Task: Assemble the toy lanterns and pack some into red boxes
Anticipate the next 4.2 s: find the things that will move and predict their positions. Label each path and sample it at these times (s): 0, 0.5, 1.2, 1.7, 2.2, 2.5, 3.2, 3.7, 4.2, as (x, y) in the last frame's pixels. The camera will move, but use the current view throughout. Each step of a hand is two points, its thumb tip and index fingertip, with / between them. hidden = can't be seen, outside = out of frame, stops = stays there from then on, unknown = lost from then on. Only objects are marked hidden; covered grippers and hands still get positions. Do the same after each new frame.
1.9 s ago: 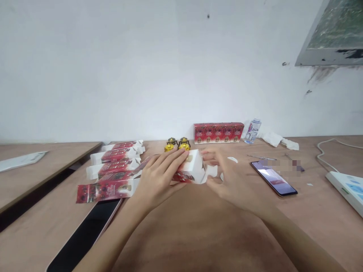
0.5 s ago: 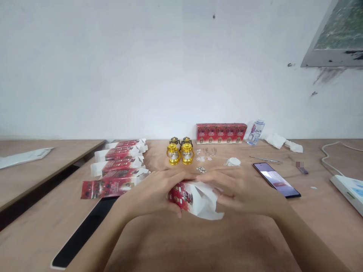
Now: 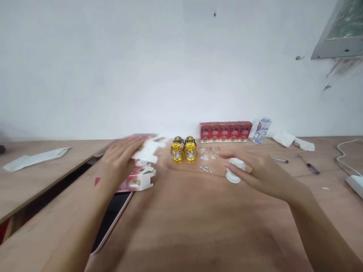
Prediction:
red lantern box: (139, 147) (130, 151) (126, 153) stops
white toy lantern: (235, 171) (234, 171) (196, 173) (185, 172) (163, 164) (185, 174) (189, 175) (191, 174) (187, 174)
left hand: (139, 154)/(148, 145) (129, 155)/(138, 144) (205, 198)/(194, 171) (184, 175)/(179, 171) (161, 165)/(157, 163) (183, 179)/(177, 173) (188, 182)/(184, 175) (188, 181)/(186, 173) (183, 175)/(179, 173)
right hand: (229, 164)/(219, 158) (233, 169)/(227, 155) (205, 161)/(200, 158) (199, 171)/(201, 170) (194, 176)/(194, 177) (194, 176)/(195, 172) (208, 164)/(210, 168) (204, 170)/(205, 171) (222, 142)/(223, 145)

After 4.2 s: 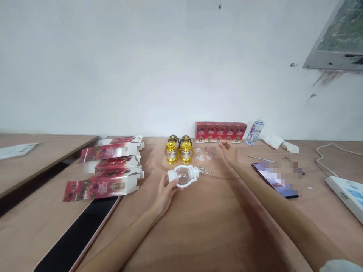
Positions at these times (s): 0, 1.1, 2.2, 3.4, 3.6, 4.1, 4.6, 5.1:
white toy lantern: (184, 176) (179, 182) (176, 180) (181, 183) (177, 180) (178, 180) (179, 180) (182, 185)
left hand: (179, 178)/(175, 176) (181, 185)/(178, 173) (181, 184)/(179, 171) (183, 188)/(182, 174) (183, 184)/(178, 171) (183, 184)/(179, 170) (183, 184)/(180, 171) (184, 186)/(182, 173)
right hand: (219, 143)/(219, 145) (196, 178)/(193, 180) (212, 161)/(208, 160) (193, 175)/(193, 179) (207, 157)/(207, 160) (194, 173)/(192, 174) (187, 187)/(180, 182) (185, 186)/(184, 186)

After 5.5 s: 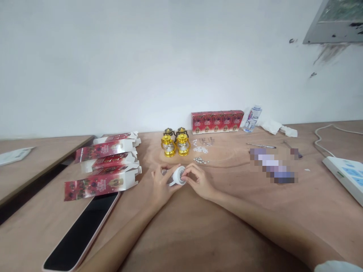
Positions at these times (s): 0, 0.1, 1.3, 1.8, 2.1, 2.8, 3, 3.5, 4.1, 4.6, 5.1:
white toy lantern: (178, 176) (177, 175) (161, 155) (163, 151) (163, 155) stops
red lantern box: (197, 123) (197, 123) (197, 123) (197, 123) (197, 123) (196, 124) (198, 123) (196, 173) (188, 175) (188, 168) (192, 171)
left hand: (181, 177)/(179, 166) (181, 177)/(178, 165) (167, 153)/(169, 156) (172, 155)/(171, 159) (181, 161)/(183, 162) unknown
right hand: (182, 176)/(183, 178) (184, 175)/(184, 177) (209, 158)/(206, 157) (206, 158)/(201, 162) (204, 141)/(201, 142) (195, 127)/(193, 117) (197, 124)/(199, 116) (210, 168)/(209, 160) (209, 174)/(206, 161) (213, 172)/(206, 181) (210, 170)/(205, 169)

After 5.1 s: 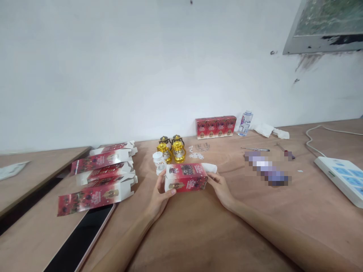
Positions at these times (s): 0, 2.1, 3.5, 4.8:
red lantern box: (187, 178) hidden (159, 141) (163, 152)
left hand: (175, 188)/(168, 168) (127, 155)/(86, 114) (169, 148)/(174, 128) (169, 157)/(174, 137)
right hand: (204, 175)/(200, 175) (178, 158)/(177, 162) (173, 153)/(188, 135) (196, 149)/(184, 137)

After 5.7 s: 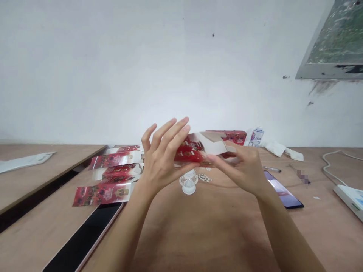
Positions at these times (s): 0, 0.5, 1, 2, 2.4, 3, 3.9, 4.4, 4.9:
red lantern box: (196, 148) (195, 151) (200, 146) (127, 140) (127, 146) stops
left hand: (199, 159)/(194, 130) (188, 154)/(197, 146) (204, 164)/(203, 131) (131, 140)/(134, 134) (141, 142)/(144, 133) (194, 198)/(191, 180) (191, 194)/(184, 182) (194, 192)/(186, 189) (190, 195)/(183, 184)
right hand: (209, 156)/(206, 152) (210, 152)/(211, 129) (199, 158)/(225, 117) unknown

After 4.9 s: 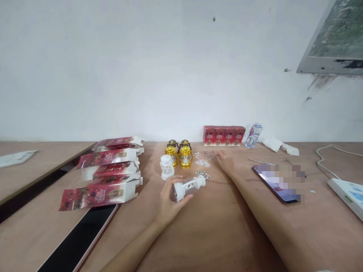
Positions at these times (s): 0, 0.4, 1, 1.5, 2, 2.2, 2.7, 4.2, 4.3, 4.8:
white toy lantern: (188, 187) (185, 196) (183, 196) (185, 189) (181, 187) (182, 187) (183, 191) (183, 191) (183, 192) (185, 194)
left hand: (190, 194)/(183, 183) (191, 200)/(182, 185) (193, 200)/(199, 193) (189, 193)/(187, 184) (184, 193)/(182, 181) (185, 193)/(183, 180) (188, 190)/(185, 180) stops
right hand: (216, 155)/(216, 157) (212, 170)/(210, 163) (198, 199)/(196, 198) (205, 176)/(204, 180) (198, 151)/(196, 153) (195, 170)/(193, 171) (192, 189)/(189, 190) (202, 174)/(201, 176) (195, 189)/(193, 190) (188, 197)/(186, 200)

